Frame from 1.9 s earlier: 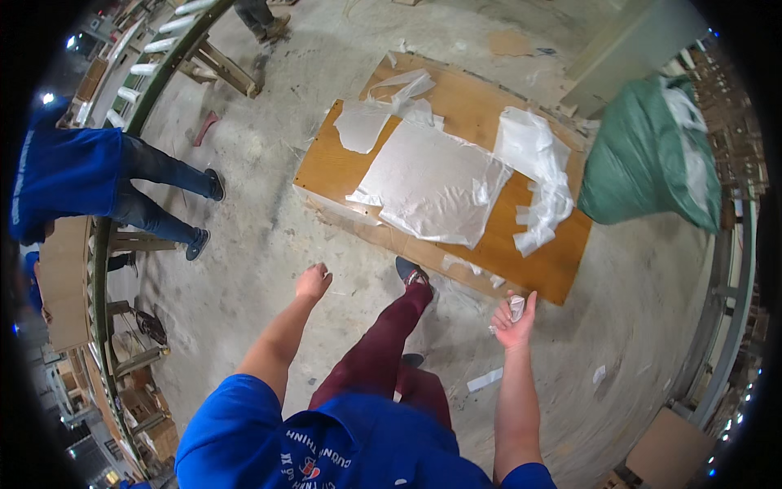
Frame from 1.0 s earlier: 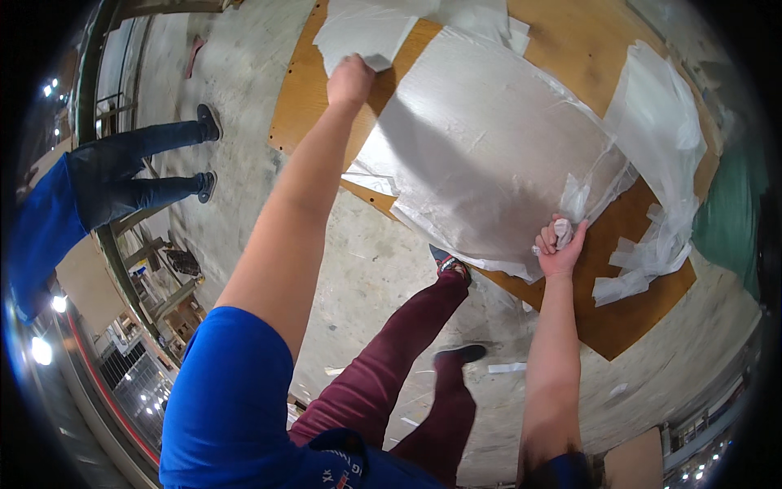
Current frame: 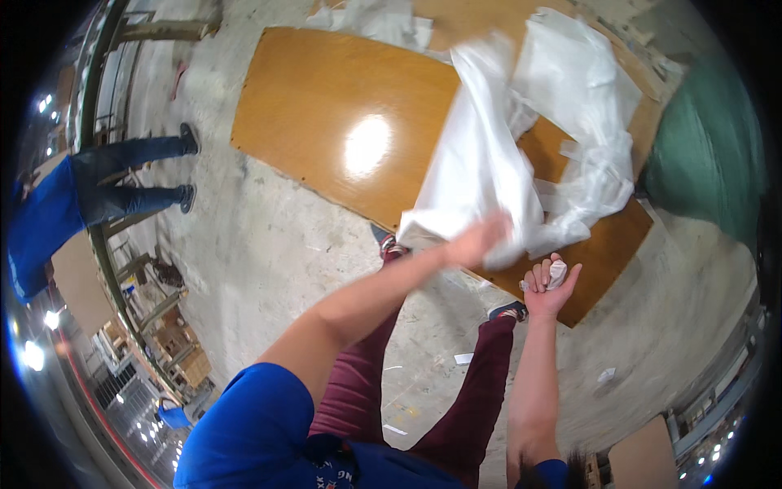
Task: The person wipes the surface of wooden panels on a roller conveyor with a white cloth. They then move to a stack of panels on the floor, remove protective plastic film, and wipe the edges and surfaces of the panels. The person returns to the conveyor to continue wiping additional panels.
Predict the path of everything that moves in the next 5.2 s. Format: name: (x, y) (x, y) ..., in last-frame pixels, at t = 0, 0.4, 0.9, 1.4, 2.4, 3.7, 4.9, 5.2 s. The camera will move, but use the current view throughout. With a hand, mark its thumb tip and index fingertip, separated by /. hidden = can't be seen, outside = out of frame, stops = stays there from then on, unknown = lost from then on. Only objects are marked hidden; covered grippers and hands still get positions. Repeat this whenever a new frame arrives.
small white glue bag: (556, 274) (595, 349) (626, 368) (622, 355) (664, 334) (692, 363) (279, 123) (244, 100)
large white foam sheet: (470, 159) (582, 89) stops
bunch of white foam strips: (586, 196) (539, 173) (461, 120) (428, 155) (460, 70) hidden hidden hidden
left hand: (499, 244)/(496, 230) (578, 217)/(560, 186) (429, 140)/(424, 124) (448, 153)/(420, 142) (425, 22)/(441, 7) (631, 279)/(628, 259) (260, 298)/(267, 288) (233, 252)/(239, 252)
right hand: (582, 272)/(557, 264) (612, 344)/(603, 332) (637, 365)/(632, 356) (634, 348)/(628, 339) (672, 333)/(672, 321) (695, 366)/(696, 353) (287, 110)/(268, 114) (247, 83)/(235, 90)

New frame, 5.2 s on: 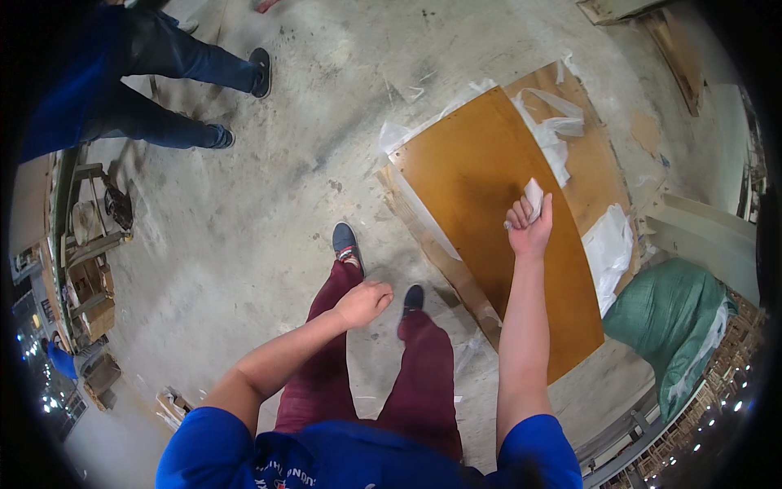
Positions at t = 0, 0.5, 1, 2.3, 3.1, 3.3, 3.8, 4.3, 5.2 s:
small white glue bag: (533, 199) (497, 115) (509, 94) (477, 112) (458, 124) (447, 129) (412, 151) (409, 153) (428, 185)
left hand: (391, 297)/(388, 296) (375, 258)/(373, 253) (349, 266)/(352, 251) (367, 287)/(375, 269) (376, 296)/(383, 278) (376, 299)/(384, 280) (376, 303)/(385, 284) (377, 305)/(386, 285) (381, 288)/(389, 268)
right hand: (547, 193)/(532, 183) (504, 103)/(502, 101) (513, 84)/(517, 85) (480, 103)/(482, 104) (463, 114)/(464, 114) (451, 121)/(452, 120) (415, 143)/(416, 141) (412, 146)/(412, 144) (430, 177)/(430, 178)

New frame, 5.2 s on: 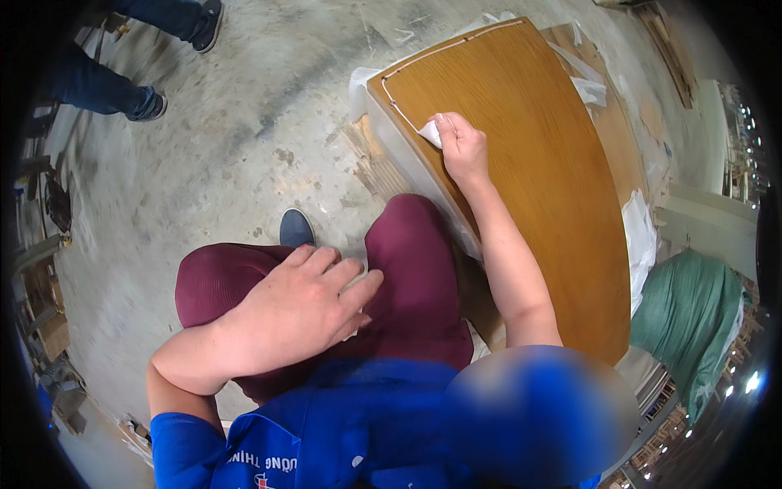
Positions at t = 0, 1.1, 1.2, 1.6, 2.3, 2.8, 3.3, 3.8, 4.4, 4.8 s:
small white glue bag: (433, 132) (493, 247) (496, 253) (520, 303) (529, 338) (586, 334) (583, 331) (575, 421) (563, 347) (540, 325)
left hand: (357, 323)/(373, 279) (393, 222)/(394, 197) (401, 217)/(401, 196) (442, 214)/(450, 206) (475, 261)/(525, 248) (495, 265)/(535, 245) (519, 255)/(536, 238) (499, 255)/(540, 240) (486, 250)/(537, 232) (480, 252)/(528, 225)
right hand: (438, 116)/(435, 122) (505, 239)/(498, 239) (508, 246)/(501, 245) (533, 301)/(525, 297) (542, 338)/(535, 334) (586, 336)/(590, 323) (593, 341)/(585, 317) (579, 428)/(591, 413) (571, 349)/(566, 336) (545, 325)/(542, 317)

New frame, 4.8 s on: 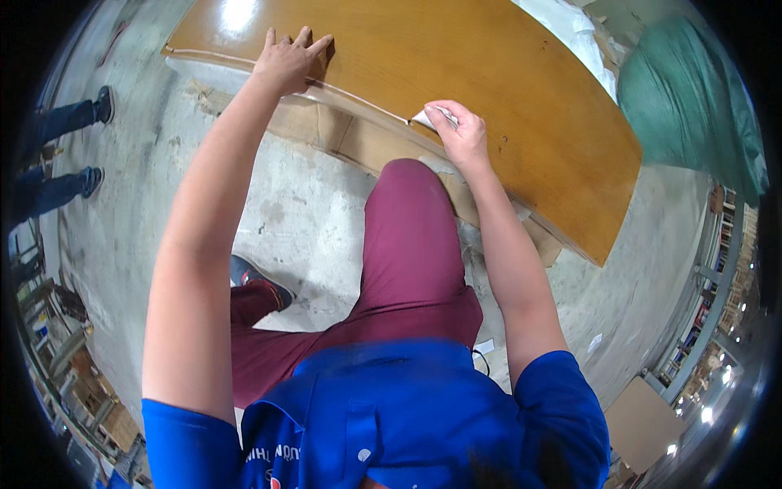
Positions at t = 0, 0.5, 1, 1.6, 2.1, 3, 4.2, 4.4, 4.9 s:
small white glue bag: (430, 117) (429, 118) (486, 155) (549, 212) (556, 218) (602, 270) (611, 264) (619, 251) (636, 217)
left hand: (306, 89)/(331, 35) (303, 170)/(302, 150) (383, 148)/(392, 126) (446, 172)/(467, 151) (501, 196)/(529, 170) (548, 226)/(584, 207) stops
right hand: (430, 110)/(431, 110) (424, 113)/(429, 115) (482, 148)/(483, 153) (552, 204)/(549, 205) (559, 212)/(555, 214) (608, 265)/(602, 267) (618, 258)/(611, 266) (625, 246)/(618, 254) (641, 210)/(634, 217)

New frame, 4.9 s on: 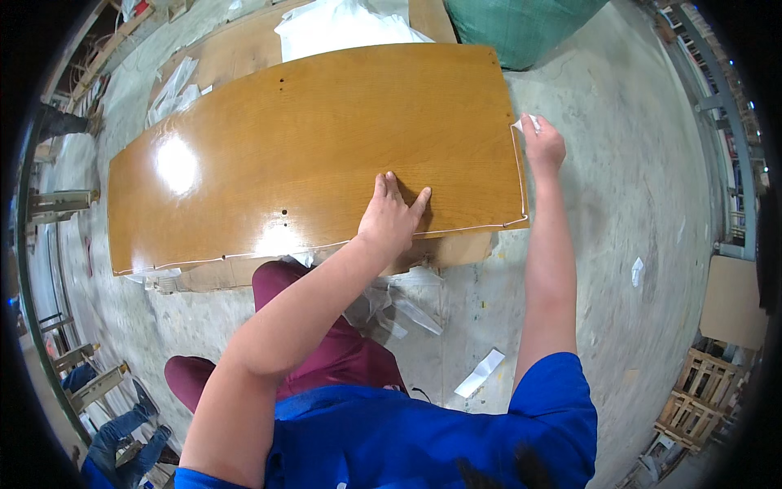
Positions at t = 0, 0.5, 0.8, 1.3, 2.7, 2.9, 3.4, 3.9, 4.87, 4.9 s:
small white glue bag: (525, 123) (518, 103) (508, 72) (502, 51) (289, 77) (295, 86) (294, 155) (299, 202) (310, 219) (304, 227)
left hand: (404, 240)/(425, 187) (406, 236)/(423, 188) (406, 236)/(423, 189) (412, 226)/(428, 192) (266, 380)/(262, 373) (267, 379)/(264, 372) (266, 369)/(263, 361) (269, 359)/(268, 350) (268, 327)/(267, 313) (264, 324)/(263, 311)
right hand: (522, 112)/(527, 125) (514, 92)/(522, 100) (502, 60)/(512, 68) (494, 40)/(504, 49) (277, 66)/(295, 67) (280, 74)/(298, 76) (281, 146)/(297, 146) (288, 195)/(306, 196) (318, 205)/(292, 211) (311, 212)/(283, 216)

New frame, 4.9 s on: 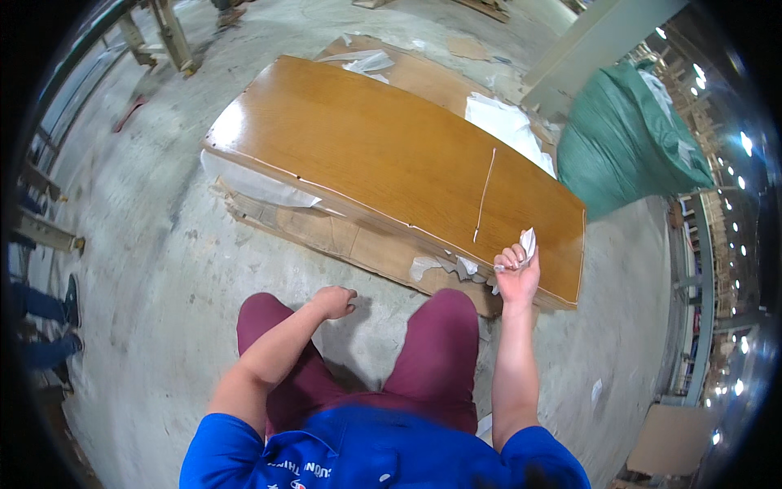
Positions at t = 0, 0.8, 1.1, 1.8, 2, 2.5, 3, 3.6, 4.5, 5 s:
small white glue bag: (527, 246) (590, 261) (555, 274) (566, 284) (578, 291) (553, 310) (538, 307) (574, 313) (591, 316) (598, 300)
crumpled clear plastic scrap: (462, 337) (462, 337) (462, 337) (453, 334) (457, 332) (451, 322) (454, 324) (455, 324) (463, 335) (463, 334)
left hand: (355, 310)/(353, 298) (384, 328)/(382, 309) (407, 360)/(404, 342) (438, 383)/(432, 370) (454, 381)/(449, 368) (449, 365)/(448, 355) (449, 367)/(445, 357) (445, 368)/(440, 360) (449, 370)/(447, 359) (437, 379)/(437, 364)
right hand: (535, 241)/(521, 232) (590, 250)/(590, 242) (564, 269)/(564, 253) (571, 281)/(574, 274) (579, 288)/(580, 280) (558, 303)/(547, 295) (544, 301)/(531, 296) (574, 304)/(573, 314) (600, 319)/(597, 307) (606, 297)/(604, 288)

